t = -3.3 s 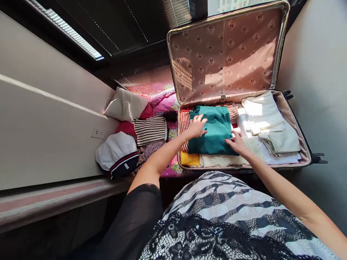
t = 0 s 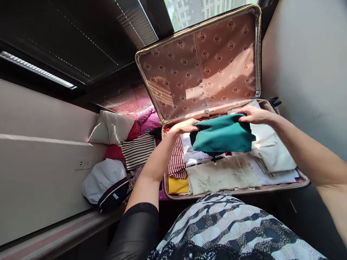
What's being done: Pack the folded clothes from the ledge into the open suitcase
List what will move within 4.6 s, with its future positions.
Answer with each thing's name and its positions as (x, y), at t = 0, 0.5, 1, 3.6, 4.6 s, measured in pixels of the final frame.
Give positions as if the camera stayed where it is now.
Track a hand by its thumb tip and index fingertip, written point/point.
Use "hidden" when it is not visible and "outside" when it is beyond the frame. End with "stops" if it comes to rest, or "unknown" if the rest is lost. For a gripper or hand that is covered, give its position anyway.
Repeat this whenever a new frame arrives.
teal garment: (222, 134) (220, 135) (223, 122) (225, 124) (225, 124)
black and white striped garment: (138, 151) (138, 151) (138, 151) (123, 142) (191, 155)
left hand: (199, 129)/(201, 128) (210, 138)/(207, 134) (206, 125)/(202, 121) (114, 147)/(115, 144) (175, 176)/(170, 174)

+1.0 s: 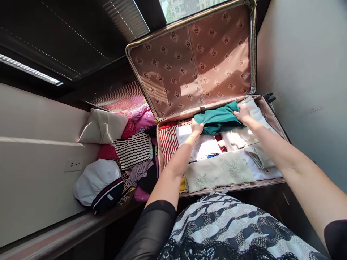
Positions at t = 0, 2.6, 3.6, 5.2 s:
black and white striped garment: (133, 150) (114, 142) (187, 153) (179, 159)
left hand: (202, 123)/(197, 118) (106, 147)/(107, 144) (171, 175)/(166, 173) (154, 155)/(142, 151)
right hand: (232, 113)/(233, 110) (175, 181)/(185, 168) (203, 161)/(206, 146) (197, 162)/(197, 151)

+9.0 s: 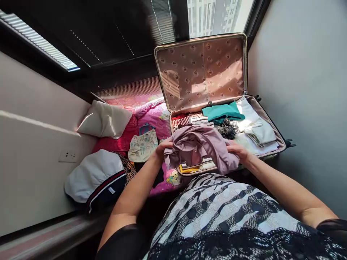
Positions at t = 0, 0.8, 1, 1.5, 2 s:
mauve garment: (201, 147) (225, 107) (222, 115) (219, 117) (223, 121)
left hand: (177, 146)/(187, 137) (210, 116)/(215, 105) (213, 128)/(212, 113) (217, 113)/(213, 103) (215, 114)/(212, 109)
right hand: (223, 151)/(216, 147) (259, 103)/(251, 98) (248, 120)/(243, 111) (239, 105)/(238, 101) (254, 106)/(251, 107)

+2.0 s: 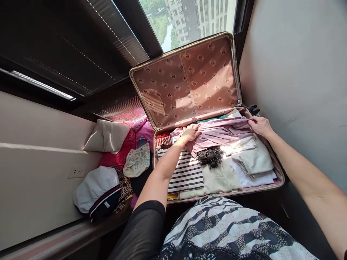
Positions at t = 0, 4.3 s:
mauve garment: (220, 133) (225, 126)
cream printed cloth with blue piece: (137, 160) (185, 138)
left hand: (200, 132)/(200, 125) (172, 137)/(170, 128)
right hand: (249, 121)/(247, 121) (189, 128)/(189, 122)

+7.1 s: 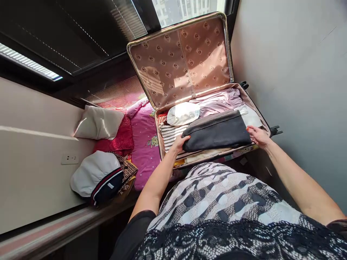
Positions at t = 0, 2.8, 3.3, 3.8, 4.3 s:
black folded garment: (217, 132) (228, 127) stops
white and navy jacket: (98, 178) hidden hidden hidden (173, 129)

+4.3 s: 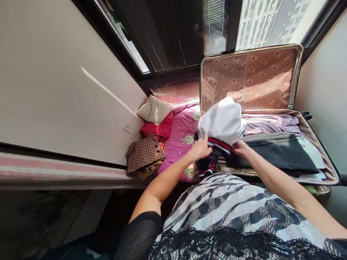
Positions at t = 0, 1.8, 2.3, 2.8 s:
white and navy jacket: (220, 131) (226, 155) (270, 65) (245, 144)
left hand: (219, 150)/(216, 140) (206, 162)/(206, 160) (189, 108)/(184, 98) (196, 159)/(195, 151)
right hand: (232, 137)/(230, 137) (244, 161)/(239, 157) (314, 106)/(321, 100) (290, 159)/(285, 151)

